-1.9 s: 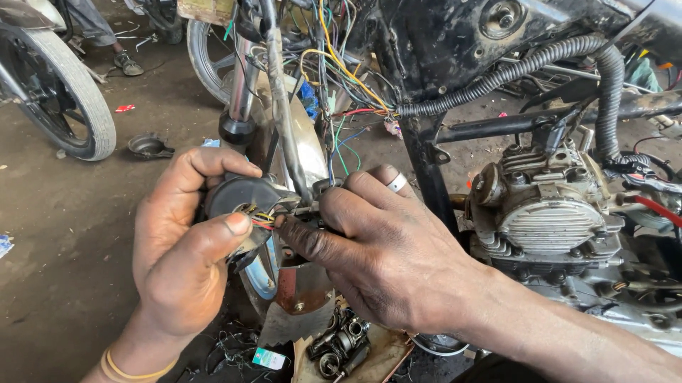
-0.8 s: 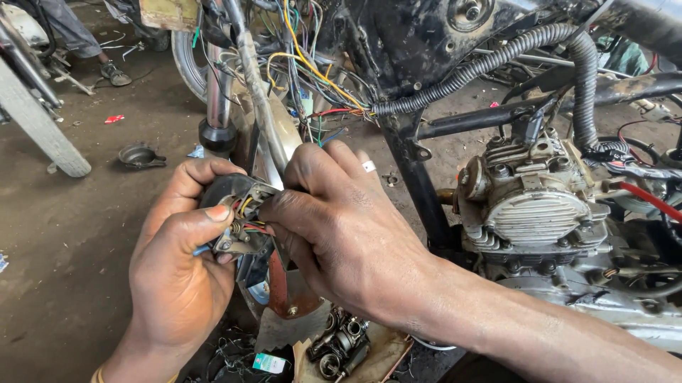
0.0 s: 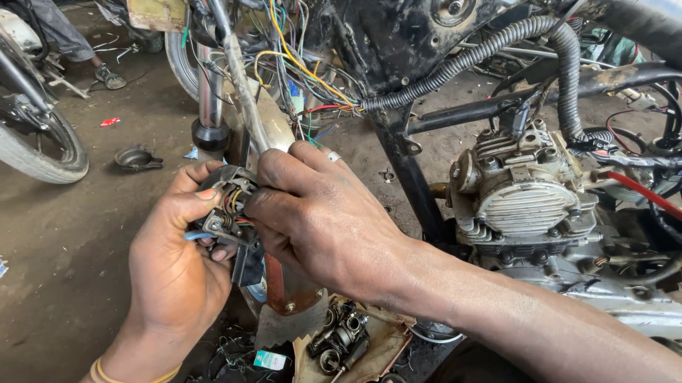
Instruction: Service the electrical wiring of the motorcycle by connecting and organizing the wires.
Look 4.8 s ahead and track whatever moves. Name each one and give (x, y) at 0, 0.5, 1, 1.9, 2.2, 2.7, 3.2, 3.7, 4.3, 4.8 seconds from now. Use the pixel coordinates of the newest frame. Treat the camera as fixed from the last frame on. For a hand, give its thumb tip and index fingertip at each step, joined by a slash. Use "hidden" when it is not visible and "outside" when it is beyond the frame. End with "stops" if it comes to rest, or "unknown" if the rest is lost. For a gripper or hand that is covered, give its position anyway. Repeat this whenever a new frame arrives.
black handlebar switch housing: (232, 215) (235, 212) (243, 211) (280, 190) stops
bundle of multicolored wires: (293, 59) (293, 59) (293, 59) (293, 5) (301, 13) (315, 22) (320, 67) (309, 13) (320, 24) (338, 47)
left hand: (209, 199)/(223, 172) (207, 192)/(221, 174) (227, 209)/(238, 176) (215, 160)/(221, 152) outside outside outside outside outside outside
right hand: (265, 211)/(280, 229) (274, 211)/(274, 220) (268, 211)/(264, 218) outside (314, 13)/outside (364, 6)/(364, 1) (375, 5)/(373, 2) outside outside outside

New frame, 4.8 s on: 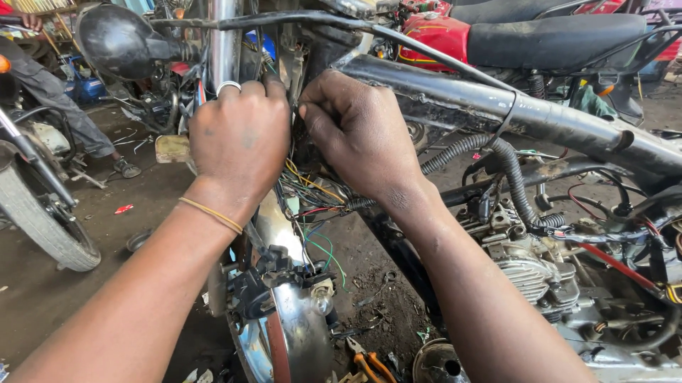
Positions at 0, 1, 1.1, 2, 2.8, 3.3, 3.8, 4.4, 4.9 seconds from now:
bundle of multicolored wires: (296, 149) (264, 119) (267, 115) (269, 139) (268, 120) (265, 117) (272, 117) (272, 121) (274, 123)
left hand: (264, 105)/(267, 101) (267, 135)/(253, 128) (275, 135)/(267, 153) (262, 129)/(246, 135) (264, 125)/(270, 122) (269, 125)/(273, 120) (273, 120)/(280, 122) (272, 123)/(270, 128) (267, 123)/(267, 123)
right hand: (310, 113)/(308, 115) (300, 109)/(283, 85) (297, 108)/(275, 72) (280, 85)/(282, 72) (288, 76)/(278, 61) (284, 83)/(278, 74) (294, 79)/(288, 83) (291, 58)/(291, 58) (284, 54)/(281, 55)

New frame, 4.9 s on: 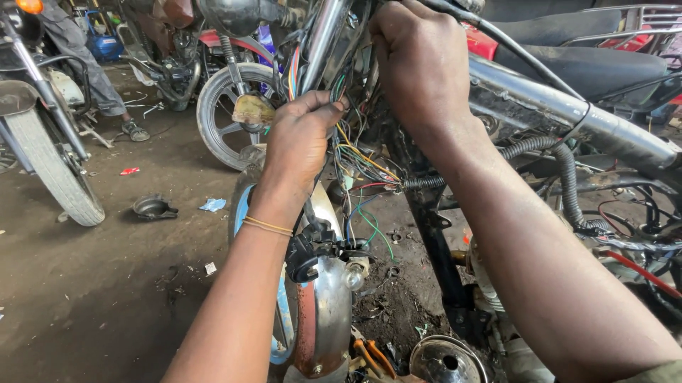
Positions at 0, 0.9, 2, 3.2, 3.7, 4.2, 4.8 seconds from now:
bundle of multicolored wires: (356, 106) (353, 107) (352, 109) (339, 101) (336, 108) (337, 99) (364, 109)
left hand: (342, 106)/(344, 105) (345, 101)/(344, 126) (331, 97)/(338, 104) (320, 83)/(319, 95) (316, 86)/(323, 100) (315, 83)/(320, 97) (356, 75)/(349, 104)
right hand: (383, 39)/(381, 40) (378, 117)/(381, 74) (383, 114)/(379, 80) (364, 117)/(352, 73) (367, 126)/(351, 67) (357, 117)/(362, 92) (394, 79)/(396, 67)

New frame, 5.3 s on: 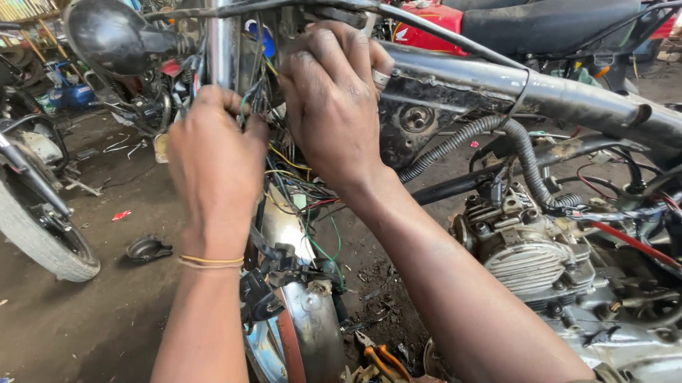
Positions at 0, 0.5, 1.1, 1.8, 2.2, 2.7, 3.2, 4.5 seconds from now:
black handlebar switch housing: (266, 285) (266, 285) (266, 285) (266, 285) (227, 308) (177, 285) (155, 243) (161, 233)
bundle of multicolored wires: (269, 112) (260, 111) (223, 145) (230, 138) (208, 147) (245, 78) (229, 138) (244, 147)
yellow wire: (290, 163) (290, 163) (221, 203) (254, 193) (253, 237) (251, 295) stops
left hand: (251, 120)/(247, 116) (265, 130)/(234, 144) (194, 136)/(201, 147) (217, 140)/(223, 157) (165, 174)/(154, 178) (143, 76)/(141, 51) (154, 66)/(172, 63) (119, 128)/(134, 138)
right hand: (280, 64)/(287, 75) (285, 86)/(267, 83) (262, 104)/(234, 90) (258, 128)/(234, 114) (201, 149)/(218, 110) (243, 153)/(237, 104) (248, 209)/(217, 194) (243, 128)/(250, 146)

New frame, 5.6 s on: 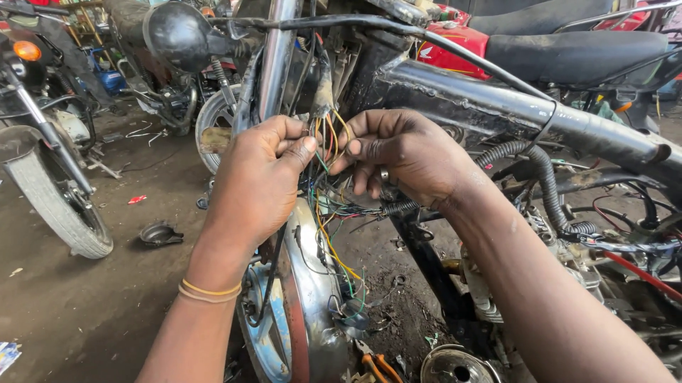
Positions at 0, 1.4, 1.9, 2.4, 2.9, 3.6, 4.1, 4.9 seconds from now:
bundle of multicolored wires: (325, 136) (336, 134) (337, 136) (344, 132) (331, 122) (325, 107) (315, 114) (315, 130)
green wire: (350, 279) (350, 279) (350, 279) (350, 279) (348, 245) (346, 211) (364, 166) (343, 189)
left hand: (312, 142)/(323, 140) (314, 144)/(326, 146) (322, 153)/(333, 149) (326, 171)/(322, 183) (315, 130)/(306, 142) (332, 138)/(326, 142) (316, 137)/(322, 131) (314, 141)/(308, 112)
right hand: (345, 152)/(345, 148) (367, 136)/(363, 129) (326, 160)/(355, 162) (350, 148)/(360, 151) (331, 293)/(340, 279) (392, 284)/(363, 294) (358, 144)/(346, 125) (324, 154)/(309, 119)

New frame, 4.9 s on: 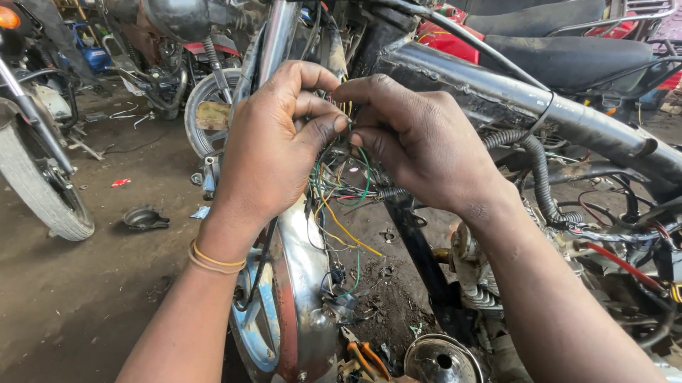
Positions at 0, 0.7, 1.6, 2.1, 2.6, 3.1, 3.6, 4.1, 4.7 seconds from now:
green wire: (364, 170) (347, 159) (346, 145) (350, 145) (352, 146) (341, 152) stops
left hand: (339, 121)/(336, 90) (351, 130)/(336, 150) (345, 133)/(348, 128) (348, 141)/(353, 130) (351, 153)/(355, 130) (336, 162)/(348, 139) (338, 159)/(346, 133) (330, 162)/(345, 131) (228, 110)/(243, 119)
right hand: (352, 133)/(339, 97) (359, 118)/(370, 125) (367, 112)/(371, 116) (357, 141)/(367, 146) (362, 130)/(363, 163) (353, 142)/(354, 169) (348, 146)/(356, 139) (349, 148)/(349, 161) (380, 111)/(375, 147)

